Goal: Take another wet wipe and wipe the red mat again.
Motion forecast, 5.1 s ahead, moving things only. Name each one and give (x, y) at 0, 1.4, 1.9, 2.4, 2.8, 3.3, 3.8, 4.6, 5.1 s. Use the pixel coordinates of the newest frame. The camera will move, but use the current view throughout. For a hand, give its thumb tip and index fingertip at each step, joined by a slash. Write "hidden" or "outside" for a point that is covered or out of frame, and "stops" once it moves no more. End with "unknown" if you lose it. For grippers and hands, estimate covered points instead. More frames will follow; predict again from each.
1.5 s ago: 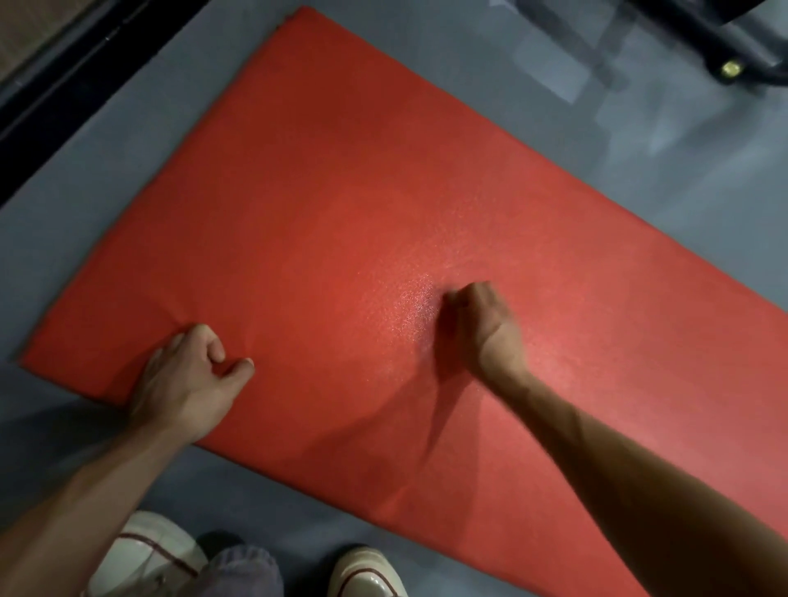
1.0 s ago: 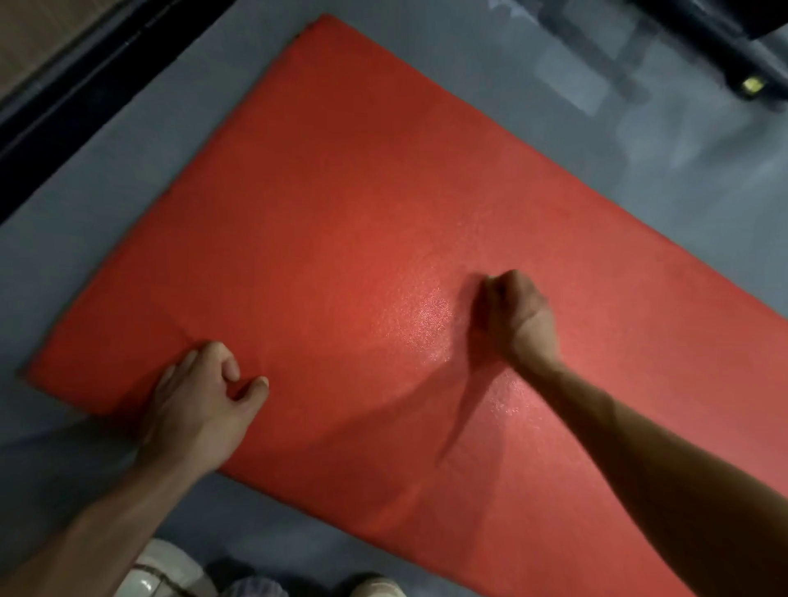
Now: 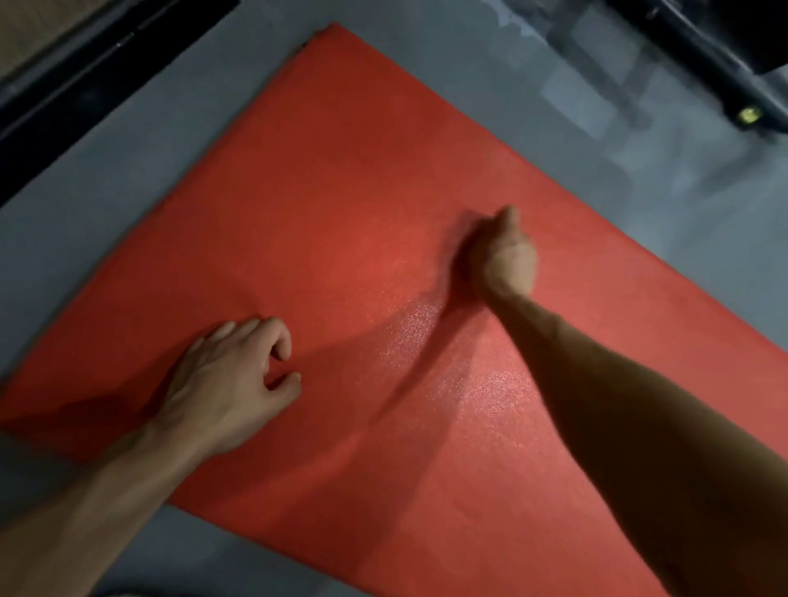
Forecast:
small crumpled white wet wipe: hidden (544, 223) (260, 204) (383, 209) (464, 212) (527, 435) outside (659, 467) (465, 432)
left hand: (303, 382)/(281, 361) (297, 381)/(280, 358) (294, 380)/(278, 360) (295, 378)/(277, 360) (298, 375)/(277, 355) (294, 374)/(277, 360) (293, 373)/(283, 361) (462, 397)/(420, 429) (447, 379)/(429, 427)
right hand: (486, 223)/(493, 230) (535, 220)/(543, 235) (262, 213)/(274, 212) (325, 150)/(344, 155) (463, 208)/(481, 219) (526, 441)/(531, 428) outside (664, 460)/(670, 459) (476, 435)/(475, 440)

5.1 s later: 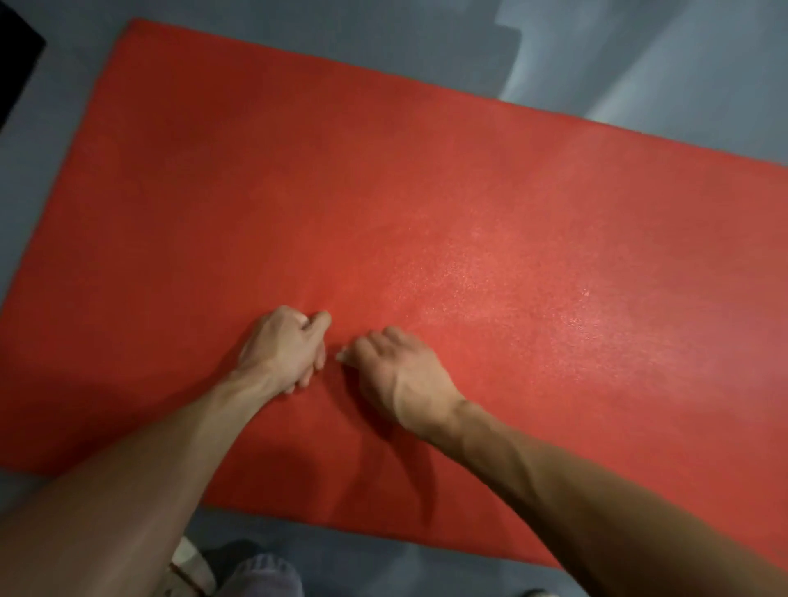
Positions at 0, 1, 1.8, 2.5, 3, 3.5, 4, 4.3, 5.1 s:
small crumpled white wet wipe: (342, 357) (417, 235) (452, 178) (516, 146) (493, 197) (416, 343) (439, 396) (638, 387) (582, 411)
left hand: (325, 314)/(318, 363) (327, 306)/(318, 360) (328, 305)/(319, 359) (327, 303)/(319, 359) (328, 300)/(317, 356) (327, 300)/(319, 356) (326, 303)/(319, 359) (324, 304)/(318, 363) (456, 395)/(455, 305)
right hand: (353, 356)/(358, 362) (417, 251)/(417, 252) (455, 188)/(462, 187) (496, 147)/(508, 152) (497, 197)/(513, 201) (422, 352)/(422, 350) (445, 398)/(445, 390) (633, 382)/(647, 382) (584, 427)/(592, 424)

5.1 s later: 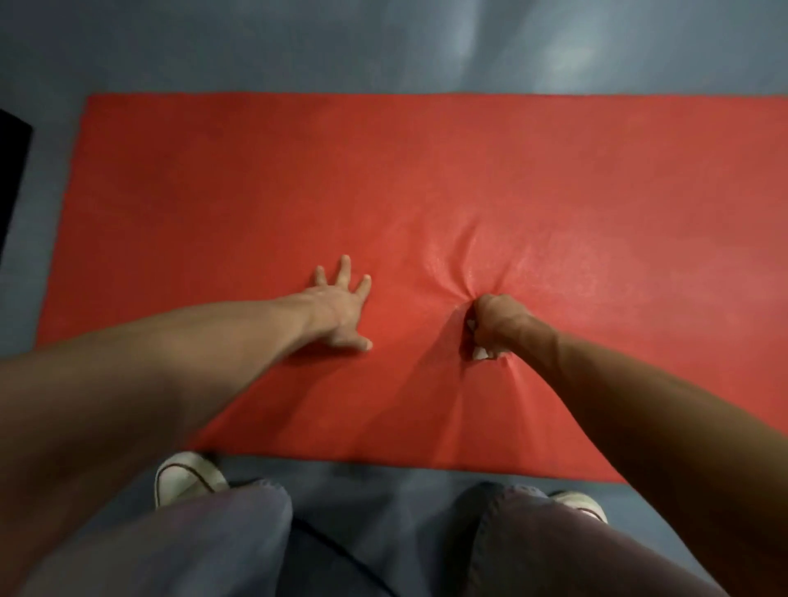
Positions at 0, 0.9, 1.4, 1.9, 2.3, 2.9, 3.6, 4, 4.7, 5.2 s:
small crumpled white wet wipe: (478, 345) (481, 350) (477, 347) (476, 347) (476, 346) (512, 269) (436, 310) (538, 230) (395, 268) (452, 214)
left hand: (367, 345)/(365, 275) (356, 328)/(365, 269) (354, 334)/(366, 275) (351, 333)/(367, 274) (350, 328)/(367, 270) (362, 320)/(366, 269) (376, 328)/(372, 268) (378, 287)/(361, 244) (371, 287)/(361, 249) (375, 281)/(366, 246)
right hand: (481, 357)/(486, 353) (483, 335)/(495, 350) (485, 339)/(490, 353) (477, 361)/(480, 345) (478, 359)/(478, 349) (516, 276)/(521, 275) (448, 321)/(443, 318) (540, 238)/(547, 239) (407, 272)/(406, 273) (455, 225)/(459, 225)

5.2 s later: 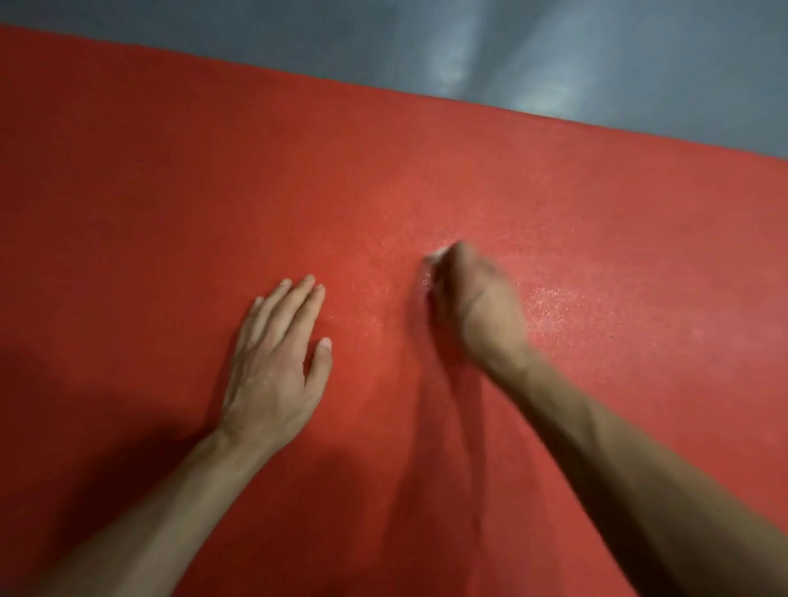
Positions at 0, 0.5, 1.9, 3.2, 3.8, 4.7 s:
small crumpled white wet wipe: (437, 256) (561, 247) (453, 142) hidden (336, 144) (461, 265)
left hand: (322, 339)/(314, 287) (329, 254)/(309, 205) (327, 257)/(312, 204) (327, 259)/(314, 207) (325, 256)/(309, 203) (328, 252)/(310, 198)
right hand: (439, 271)/(445, 271) (564, 256)/(573, 260) (450, 161)/(457, 164) (339, 100)/(339, 88) (350, 158)/(355, 149) (464, 277)/(471, 283)

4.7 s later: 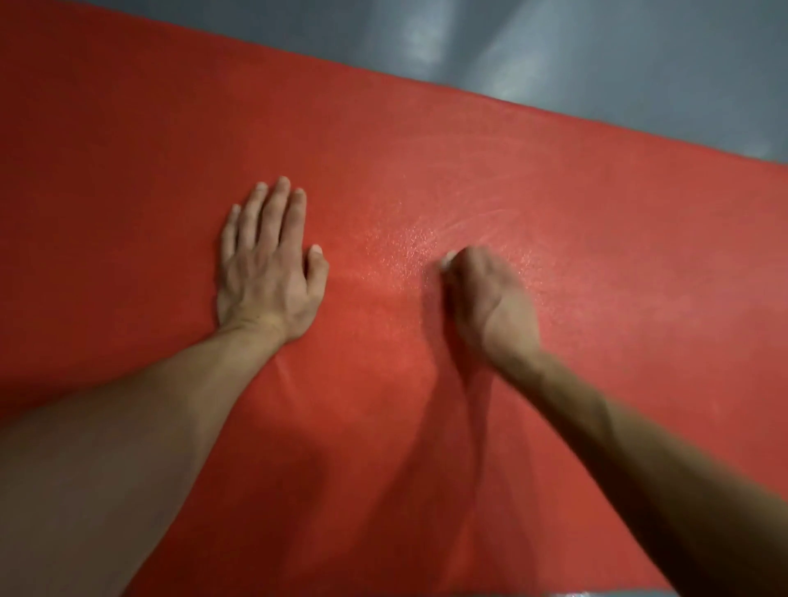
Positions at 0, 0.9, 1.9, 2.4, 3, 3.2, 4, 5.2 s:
small crumpled white wet wipe: (448, 259) (579, 391) outside hidden outside outside hidden outside
left hand: (312, 245)/(290, 187) (311, 247)/(289, 191) (650, 494)/(657, 492) unknown
right hand: (451, 271)/(458, 276) (580, 394)/(591, 404) outside unknown

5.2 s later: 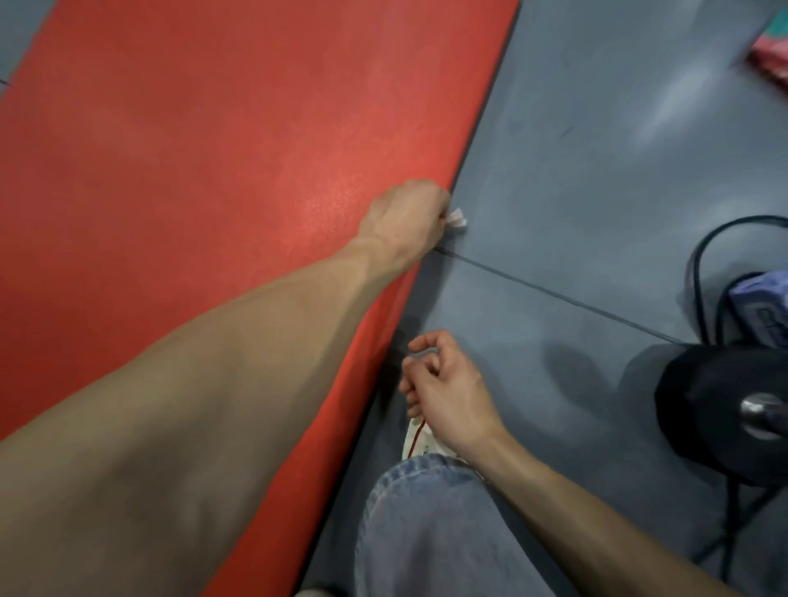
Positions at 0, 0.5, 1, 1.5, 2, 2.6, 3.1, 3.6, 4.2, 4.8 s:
small crumpled white wet wipe: (454, 220) (249, 282) (40, 494) (107, 434) (285, 392) (217, 405) (211, 401) (224, 323) (73, 351) outside
left hand: (423, 222)/(429, 227) (239, 291)/(238, 290) (49, 492)/(55, 499) (115, 422)/(111, 432) (276, 394)/(278, 391) (111, 526)/(78, 497) (82, 596)/(22, 578) (85, 593)/(30, 572) (93, 594)/(34, 568) (97, 591)/(40, 565)
right hand: (411, 362)/(408, 352) (411, 372)/(405, 352) (386, 400)/(380, 369) (367, 439)/(357, 401) (361, 447)/(347, 416) (288, 418)/(287, 394) (209, 395)/(238, 375) (241, 314)/(274, 308) (111, 340)/(113, 329) (35, 306)/(48, 296)

